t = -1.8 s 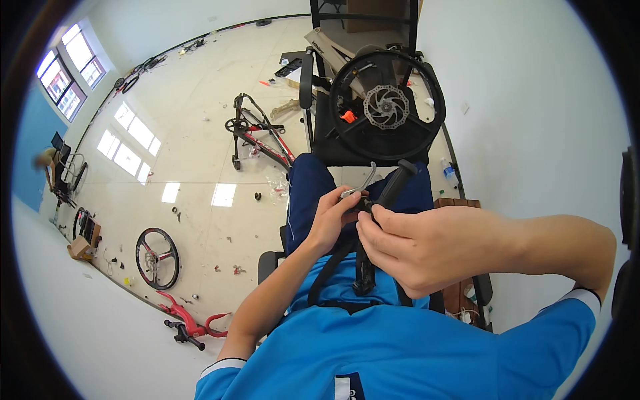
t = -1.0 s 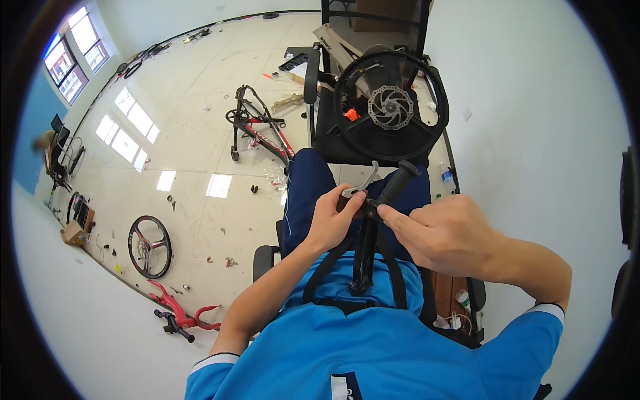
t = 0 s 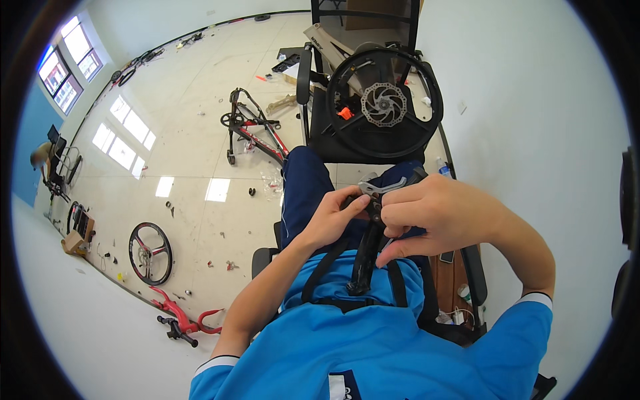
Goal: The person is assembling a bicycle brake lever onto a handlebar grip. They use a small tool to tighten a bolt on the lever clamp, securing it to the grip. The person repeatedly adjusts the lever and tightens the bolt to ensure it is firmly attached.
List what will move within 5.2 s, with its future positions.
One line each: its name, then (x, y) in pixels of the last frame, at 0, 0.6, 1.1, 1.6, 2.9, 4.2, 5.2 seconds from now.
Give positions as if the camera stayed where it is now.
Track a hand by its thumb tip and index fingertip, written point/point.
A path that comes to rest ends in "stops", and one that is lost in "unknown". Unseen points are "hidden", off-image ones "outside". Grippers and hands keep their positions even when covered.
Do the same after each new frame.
black handlebar with grip and silver brake lever: (378, 220) (380, 222) (371, 218) (336, 183) (315, 186) (333, 191) (340, 206)
black L-shaped hex key: (389, 223) (404, 238) (402, 231) (384, 191) (365, 194) (382, 183) hidden
left hand: (367, 197)/(375, 198) (368, 213)/(378, 201) (361, 210)/(368, 196) (338, 187)/(332, 173) (330, 192)/(322, 172) (348, 190)/(328, 160) (291, 183)/(328, 165)
right hand: (392, 269)/(412, 237) (407, 286)/(414, 256) (404, 278)/(426, 258) (433, 188)/(420, 203) (392, 210)/(401, 202) (419, 172)/(405, 155) (395, 175)/(389, 214)

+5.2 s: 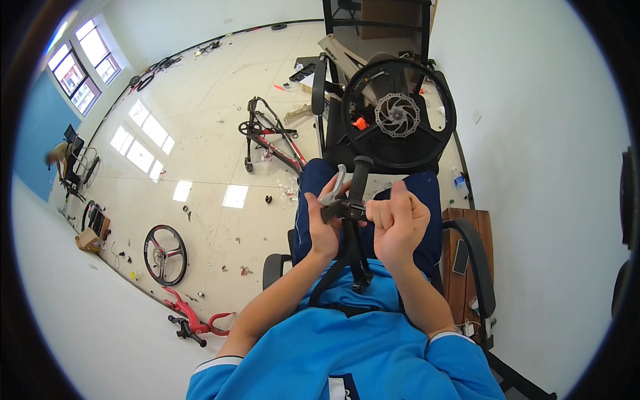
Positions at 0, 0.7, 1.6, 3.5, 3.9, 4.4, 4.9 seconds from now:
black handlebar with grip and silver brake lever: (351, 216) (348, 208) (348, 220) (367, 225) (370, 228) stops
black L-shaped hex key: hidden (375, 207) (353, 222) (403, 236) (401, 231) (407, 234) (408, 246)
left hand: (303, 192)/(341, 175) (316, 202)/(336, 173) (319, 186)/(359, 186) (323, 194)/(372, 191) (332, 197)/(373, 196) stops
right hand: (401, 186)/(396, 224) (434, 180)/(424, 215) (350, 277)/(362, 268) (384, 236)/(389, 225) (376, 230)/(379, 216) (379, 227)/(383, 213) (371, 225)/(376, 216)

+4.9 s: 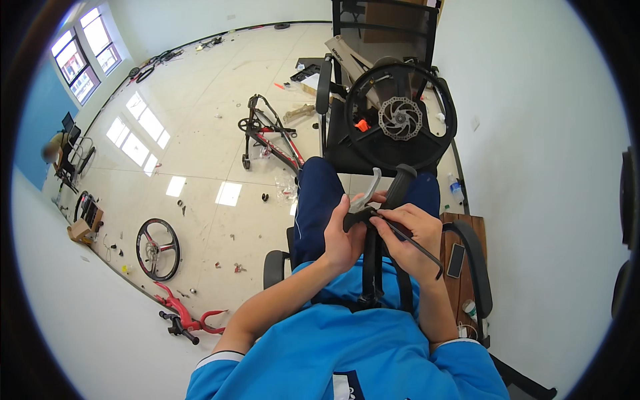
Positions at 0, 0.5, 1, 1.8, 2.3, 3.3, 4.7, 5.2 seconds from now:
black L-shaped hex key: (413, 242) (444, 235) (443, 233) (454, 242) (444, 249) (450, 242) (431, 263) (412, 250)
left hand: (344, 194)/(381, 195) (361, 198)/(386, 195) (367, 204)/(375, 192) (389, 227)/(380, 198) (386, 227)/(378, 200) (376, 214)/(369, 200) (386, 225)/(376, 208) (376, 215)/(365, 203)
right hand: (377, 221)/(382, 212) (411, 225)/(412, 221) (408, 230)/(408, 225) (420, 235)/(424, 225) (407, 239)/(413, 227) (413, 229)/(418, 218) (397, 243)/(405, 233) (384, 232)/(391, 223)

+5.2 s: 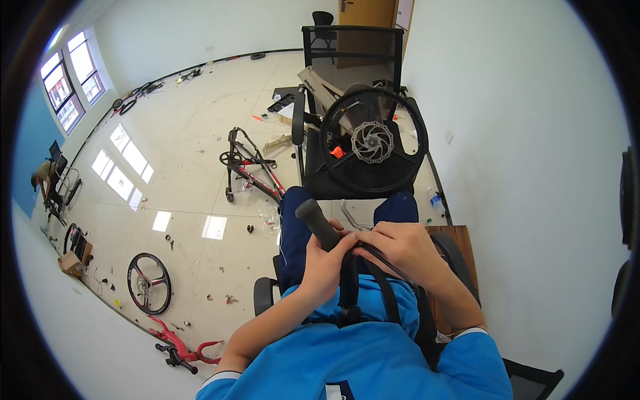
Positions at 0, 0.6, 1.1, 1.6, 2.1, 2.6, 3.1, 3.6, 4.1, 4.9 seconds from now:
black L-shaped hex key: (390, 265) (394, 255) (400, 261) (400, 237) (399, 250) (398, 241) (405, 254) (414, 263) (404, 249) (406, 244)
left hand: (354, 236)/(343, 226) (349, 233)/(346, 226) (360, 243)/(353, 228) (364, 243)/(360, 229) (360, 246)/(357, 227) (362, 238)/(357, 228) (364, 243)/(361, 233) (324, 231)/(358, 229) (333, 243)/(337, 237) (337, 244)/(338, 238)
right hand: (362, 251)/(367, 242) (367, 248)/(368, 238) (367, 240)/(382, 249) (371, 240)/(371, 227) (372, 247)/(377, 239) (373, 240)/(376, 230) (382, 252)/(380, 245) (390, 256)/(388, 252) (381, 251)/(381, 246) (379, 247)/(380, 243)

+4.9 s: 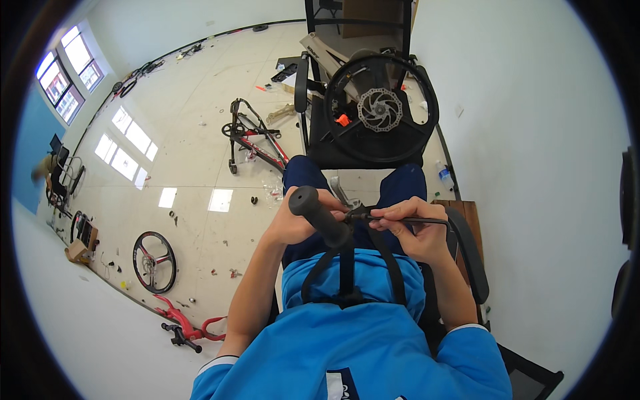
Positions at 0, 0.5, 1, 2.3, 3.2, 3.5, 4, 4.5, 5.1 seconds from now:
black handlebar with grip and silver brake lever: (344, 240) (351, 230) stops
black L-shaped hex key: (415, 220) (417, 219) (400, 232) (399, 234) (403, 235) (398, 235) (396, 247) (396, 248) (396, 257)
left hand: (340, 217)/(341, 211) (310, 183)/(357, 195) (360, 206)/(357, 200) (343, 218)/(356, 198) (343, 217)/(359, 199) (347, 219)/(361, 202) (354, 212)/(359, 199) (371, 213)/(362, 200) (370, 208)/(365, 204)
right hand: (384, 222)/(386, 218) (385, 217)/(389, 211) (375, 230)/(380, 221) (391, 240)/(386, 231) (382, 231)/(381, 219) (380, 229)/(382, 220) (379, 239)/(380, 231) (380, 249)/(383, 235) (389, 294)/(389, 253)

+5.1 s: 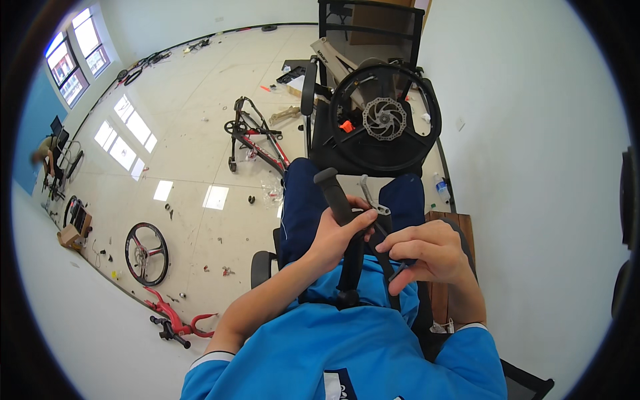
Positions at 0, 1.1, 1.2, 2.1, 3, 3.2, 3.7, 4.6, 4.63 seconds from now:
black handlebar with grip and silver brake lever: (354, 235) (348, 230) (349, 231) (341, 233) (344, 228) (344, 229) (342, 209) (320, 212) (317, 210)
black L-shaped hex key: (398, 260) (379, 214) (375, 215) hidden hidden hidden hidden (358, 186) (357, 190)
left hand: (373, 213)/(368, 209) (359, 209)/(354, 201) (359, 210)/(354, 202) (359, 209)/(345, 208) (364, 206)/(350, 206) (367, 211)/(354, 207) (350, 197)/(359, 199) (289, 171)/(311, 189) (285, 171)/(309, 188)
right hand: (390, 296)/(392, 256) (380, 221)/(382, 214) (376, 222)/(380, 217) (365, 213)/(361, 226) (376, 265)/(365, 258) (364, 266)/(365, 263) (335, 249)/(335, 237) (387, 194)/(393, 189) (379, 206)/(386, 201)

